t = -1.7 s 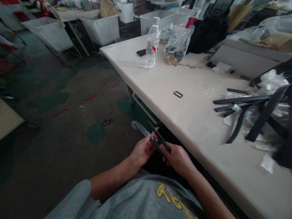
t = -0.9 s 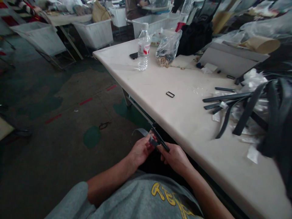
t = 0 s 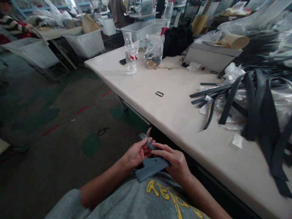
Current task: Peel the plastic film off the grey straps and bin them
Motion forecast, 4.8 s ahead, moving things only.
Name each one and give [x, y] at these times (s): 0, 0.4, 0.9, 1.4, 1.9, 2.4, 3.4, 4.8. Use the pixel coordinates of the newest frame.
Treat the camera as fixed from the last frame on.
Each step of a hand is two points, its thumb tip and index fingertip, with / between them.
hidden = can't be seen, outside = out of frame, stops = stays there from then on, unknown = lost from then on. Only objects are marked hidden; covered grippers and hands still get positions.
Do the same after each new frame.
dark grey strap pair: [155, 163] [162, 155] [172, 176] [239, 186] outside hidden outside hidden
clear plastic film sleeve: [146, 140] [146, 148] [131, 153] [194, 198] outside hidden hidden hidden
left hand: [146, 139]/[151, 140] [135, 132]/[143, 134] [136, 122]/[138, 118] [198, 178]/[194, 185] outside outside [222, 202]/[213, 190] [242, 149]/[246, 143]
right hand: [157, 157]/[150, 154] [164, 157]/[158, 156] [194, 169]/[184, 169] outside/[270, 183] outside unknown

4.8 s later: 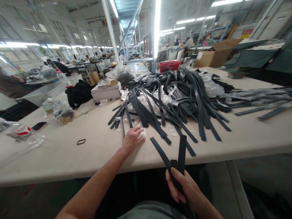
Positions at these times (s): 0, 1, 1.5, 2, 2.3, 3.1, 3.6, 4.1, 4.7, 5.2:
dark grey strap pair: [175, 170] [149, 157] [150, 162] [134, 178] [108, 212] [97, 198] [98, 198] [90, 196] [93, 196] [87, 195]
clear plastic film sleeve: [143, 133] [138, 167] [106, 144] outside [65, 214] [74, 200] [57, 212] [58, 212] [68, 209] [68, 214]
left hand: [143, 137]/[143, 131] [127, 173]/[131, 166] [83, 161]/[85, 168] outside [73, 202]/[74, 202] [80, 201]/[83, 198] [74, 204]/[78, 198] [76, 201]/[80, 197] [82, 199]/[85, 195] [85, 197]/[88, 194]
right hand: [170, 166]/[166, 180] [140, 164]/[145, 171] [146, 162]/[143, 170] [127, 180]/[134, 194] [110, 216]/outside [93, 210]/[100, 218] [89, 200]/[102, 207] [85, 202]/[98, 204] [90, 200]/[101, 203] [88, 199]/[99, 202]

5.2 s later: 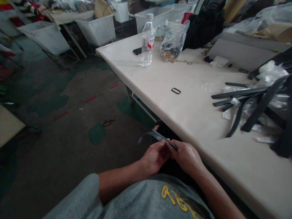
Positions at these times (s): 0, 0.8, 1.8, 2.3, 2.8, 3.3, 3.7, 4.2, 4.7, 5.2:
dark grey strap pair: [167, 141] [175, 148] [189, 180] [214, 184] outside hidden hidden outside outside hidden
clear plastic film sleeve: [149, 135] [161, 139] [161, 155] [162, 170] outside outside hidden hidden hidden hidden
left hand: [163, 139]/[166, 139] [164, 141]/[168, 141] [139, 125]/[145, 125] [169, 132]/[171, 131] outside/[249, 199] outside outside [240, 204]/[222, 187] [243, 214]/[225, 193] outside
right hand: [170, 146]/[174, 157] [174, 149]/[179, 163] [198, 181]/[194, 185] [246, 179]/[224, 173] outside unknown

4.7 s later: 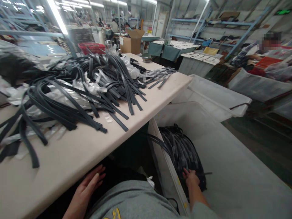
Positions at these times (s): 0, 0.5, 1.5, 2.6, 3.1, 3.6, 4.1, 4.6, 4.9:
dark grey strap pair: hidden [132, 144] [92, 165] [120, 139] [89, 147] [91, 147] [67, 181] outside outside
clear plastic film sleeve: hidden hidden hidden [98, 128] [87, 144] outside hidden outside outside
left hand: [98, 171]/[101, 165] [98, 176]/[101, 163] [59, 157]/[65, 159] [95, 145]/[99, 144] [78, 175]/[88, 166] outside unknown
right hand: [190, 157]/[186, 159] [120, 154]/[124, 155] [86, 169]/[90, 179] [113, 135]/[107, 142] [83, 151]/[83, 158] [81, 149]/[80, 157] [55, 188]/[67, 197] outside outside

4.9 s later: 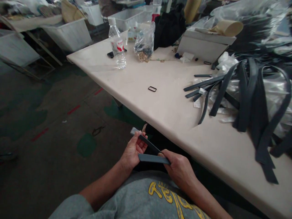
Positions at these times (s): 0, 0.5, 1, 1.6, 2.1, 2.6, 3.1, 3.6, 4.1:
dark grey strap pair: [157, 156] [153, 150] [144, 140] [157, 143] [153, 140] [157, 142] [162, 142] [160, 170] [181, 182]
clear plastic film sleeve: [135, 131] [135, 133] [131, 129] [130, 129] [135, 134] [149, 137] [155, 143] [156, 145] [141, 147]
left hand: [138, 132]/[139, 134] [140, 136]/[142, 136] [145, 137]/[146, 139] [143, 134]/[144, 134] [152, 139]/[152, 138] [154, 141]/[155, 140] [158, 145]/[161, 145] [156, 149]/[158, 149] [106, 115]/[111, 110]
right hand: [160, 156]/[162, 163] [156, 153]/[156, 158] [154, 146]/[146, 134] [162, 147]/[152, 135] [162, 145]/[155, 135] [168, 147]/[159, 136] [166, 146]/[159, 139] [162, 163]/[155, 158] [193, 188]/[188, 188]

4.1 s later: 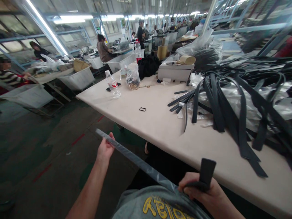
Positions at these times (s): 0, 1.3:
dark grey strap pair: [176, 189] outside
clear plastic film sleeve: [137, 161] outside
left hand: [107, 137]/[111, 132] outside
right hand: [181, 188]/[179, 191] outside

